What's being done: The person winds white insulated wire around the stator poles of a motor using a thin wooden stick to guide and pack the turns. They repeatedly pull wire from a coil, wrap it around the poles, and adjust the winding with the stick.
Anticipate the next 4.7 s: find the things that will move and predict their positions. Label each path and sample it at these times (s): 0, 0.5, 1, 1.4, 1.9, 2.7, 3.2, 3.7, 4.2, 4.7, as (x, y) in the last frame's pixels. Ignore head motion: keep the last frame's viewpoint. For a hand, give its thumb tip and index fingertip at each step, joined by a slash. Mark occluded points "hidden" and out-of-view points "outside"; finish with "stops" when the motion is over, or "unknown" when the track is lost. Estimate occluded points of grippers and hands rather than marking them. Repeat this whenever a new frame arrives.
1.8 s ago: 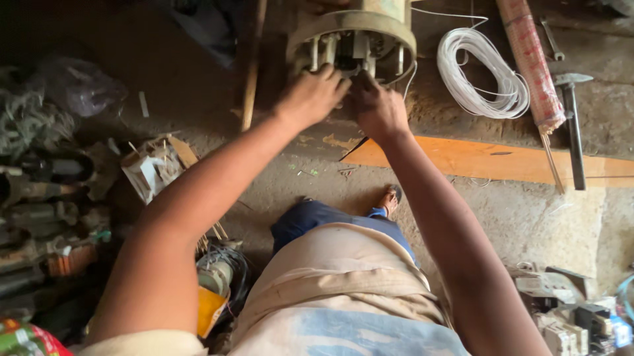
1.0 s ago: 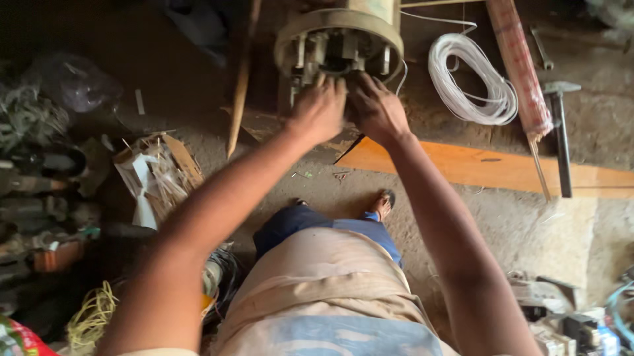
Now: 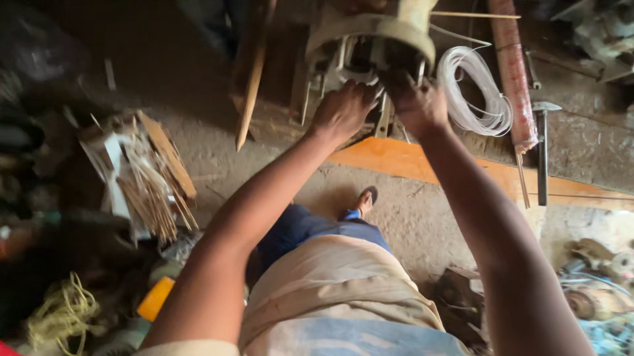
beige motor stator housing: (371, 35) (373, 22) (374, 15) (377, 8) (384, 13) (379, 22) (389, 12) (389, 12) (347, 25) (342, 29)
left hand: (373, 101)/(377, 84) (326, 97)/(333, 86) (326, 95)/(334, 86) (326, 97)/(341, 82) (329, 35)/(307, 14) outside (303, 22)/outside (400, 129)/(396, 102) (365, 96)/(357, 73) (359, 87)/(356, 74)
right hand: (401, 89)/(381, 71) (349, 106)/(354, 72) (350, 111)/(342, 92) (344, 107)/(342, 89) (434, 36)/(419, 32) (382, 89)/(378, 68) (367, 153)/(378, 104) (399, 103)/(395, 90) (375, 72)/(364, 66) (370, 70)/(363, 63)

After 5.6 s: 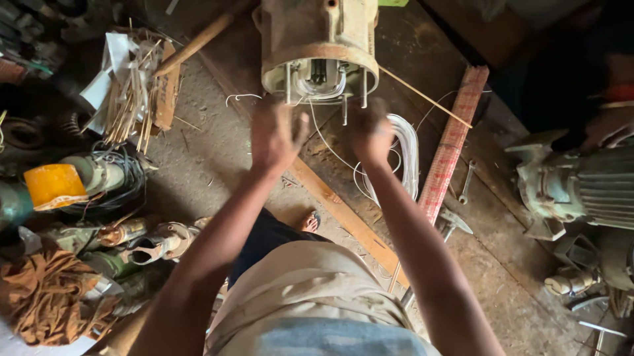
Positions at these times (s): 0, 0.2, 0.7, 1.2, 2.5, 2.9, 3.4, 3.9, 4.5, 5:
beige motor stator housing: (320, 42) (319, 46) (319, 57) (318, 64) (318, 54) (318, 54) (318, 54) (305, 51) (306, 49) (311, 52)
thin wooden stick: (425, 97) (425, 97) (425, 97) (425, 97) (353, 180) (342, 170) (297, 160) (270, 146) (268, 143) (326, 127)
left hand: (309, 114)/(291, 97) (308, 82)/(271, 77) (314, 87)/(274, 72) (305, 101)/(272, 89) (316, 169)/(321, 152) (265, 105)/(261, 88) (279, 79)/(262, 33) (258, 76)/(238, 24) (260, 80)/(237, 26) (269, 84)/(259, 32)
right hand: (350, 106)/(360, 93) (341, 81)/(374, 83) (331, 96)/(345, 101) (329, 102)/(354, 101) (345, 182)/(349, 179) (316, 129)/(322, 128) (285, 111)/(290, 116) (266, 89)/(272, 78) (265, 83)/(273, 78) (287, 76)/(292, 78)

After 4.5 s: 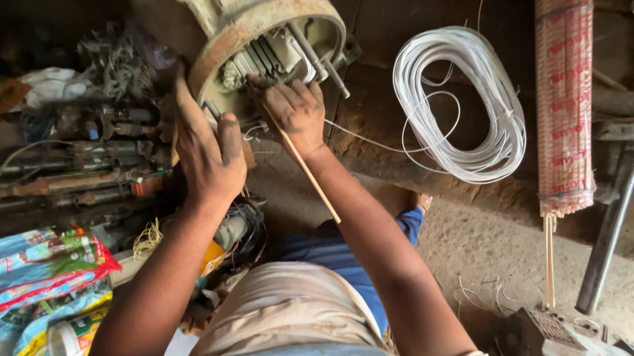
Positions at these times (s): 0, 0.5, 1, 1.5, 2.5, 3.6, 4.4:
beige motor stator housing: (253, 42) (267, 35) (283, 32) (277, 28) stops
thin wooden stick: (299, 158) (343, 105) (340, 108) (362, 104) (382, 76) (352, 44) (342, 9)
left hand: (229, 115)/(177, 76) (252, 105)/(200, 63) (277, 94)/(221, 57) (350, 131)/(338, 104) (371, 62)/(348, 29) (381, 47)/(350, 13) (353, 7)/outside
right hand: (259, 100)/(261, 90) (275, 76)/(280, 74) (332, 103)/(334, 98) (414, 143)/(407, 104) (423, 95)/(397, 58) (380, 59)/(366, 24) (357, 7)/outside

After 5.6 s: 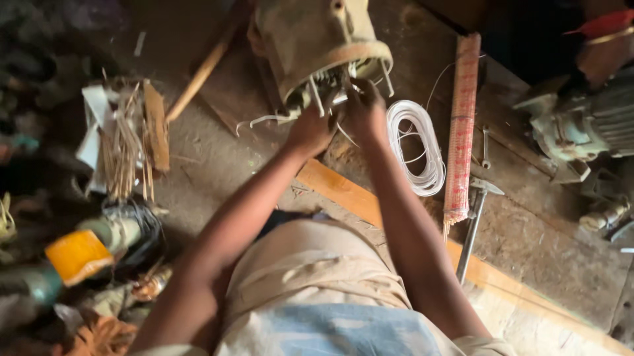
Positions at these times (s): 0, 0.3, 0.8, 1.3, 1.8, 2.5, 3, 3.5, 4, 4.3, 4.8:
beige motor stator housing: (319, 49) (319, 49) (319, 49) (318, 45) (323, 55) (366, 42) stops
thin wooden stick: (354, 89) (375, 134) (423, 96) (435, 88) stops
coil of white insulated wire: (415, 147) (415, 147) (415, 147) (415, 147) (415, 147) (415, 147) (381, 149) (421, 156) (401, 188) (399, 187) (394, 188)
left hand: (338, 113)/(336, 87) (329, 137)/(333, 113) (308, 128)/(267, 112) (315, 118)/(293, 110) (303, 118)/(270, 104) (394, 172)/(394, 143) (295, 193)/(306, 171) (303, 204)/(310, 193) (372, 172)/(386, 168) (369, 168)/(390, 164) (364, 188)/(382, 181)
right hand: (348, 85)/(349, 80) (381, 143)/(384, 136) (387, 103)/(407, 80) (333, 98)/(356, 86) (330, 102)/(339, 97) (421, 161)/(424, 160) (381, 181)/(386, 178) (411, 175)/(409, 167) (390, 191)/(393, 181) (393, 187)/(399, 178) (386, 198)/(391, 188)

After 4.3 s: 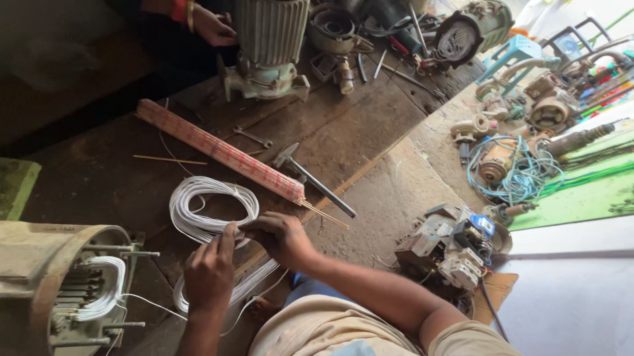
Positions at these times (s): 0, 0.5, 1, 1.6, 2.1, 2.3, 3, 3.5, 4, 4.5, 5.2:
coil of white insulated wire: (228, 275) (230, 273) (231, 270) (236, 256) (230, 263) (227, 258) (229, 260) (253, 241) (269, 263) (260, 276) (251, 306)
left hand: (225, 242)/(229, 222) (242, 252)/(244, 232) (237, 233)/(240, 222) (230, 230)/(230, 221) (238, 227)/(238, 220) (231, 231)/(231, 223) (226, 233)/(229, 225) (266, 278)/(275, 281) (247, 303)/(241, 293) outside/(240, 326) (180, 351)/(212, 327)
right hand: (247, 237)/(242, 228) (257, 242)/(249, 236) (252, 232)/(251, 224) (265, 219)/(268, 229) (251, 231)/(252, 223) (261, 228)/(261, 236) (254, 237)/(252, 237) (314, 218)/(305, 223) (336, 206)/(327, 218) (312, 221)/(314, 238) (246, 238)/(238, 239)

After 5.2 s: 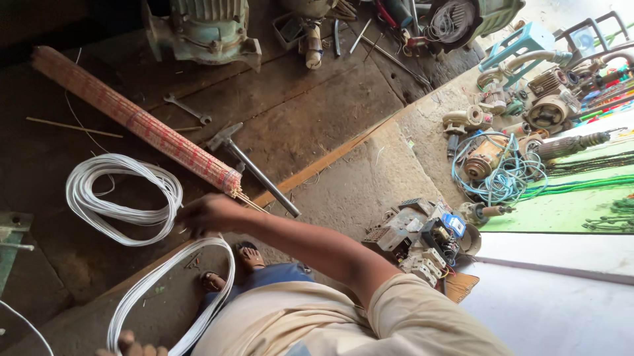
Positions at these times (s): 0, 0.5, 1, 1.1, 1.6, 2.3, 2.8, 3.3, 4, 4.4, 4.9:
coil of white insulated wire: (173, 302) (188, 318) (170, 298) (168, 287) (166, 269) (151, 268) (162, 266) (175, 264) (176, 261) (177, 264) (167, 277)
left hand: (91, 341)/(129, 318) (93, 334)/(128, 313) (93, 345)/(115, 336) (117, 335)/(129, 305) (103, 308)/(109, 278) (61, 308)/(69, 260) (93, 311)/(95, 265) (184, 279)/(164, 267) (140, 280)/(156, 278) (126, 297)/(149, 282) (105, 314)/(133, 299)
right hand: (185, 222)/(177, 222) outside/(105, 351) (153, 281)/(132, 278) (155, 261)/(133, 256) (123, 249)/(115, 244) (213, 291)/(168, 273) (202, 283)/(213, 274) (210, 267)/(210, 264) (218, 261)/(215, 256) (220, 266)/(220, 262) (167, 267)/(136, 255)

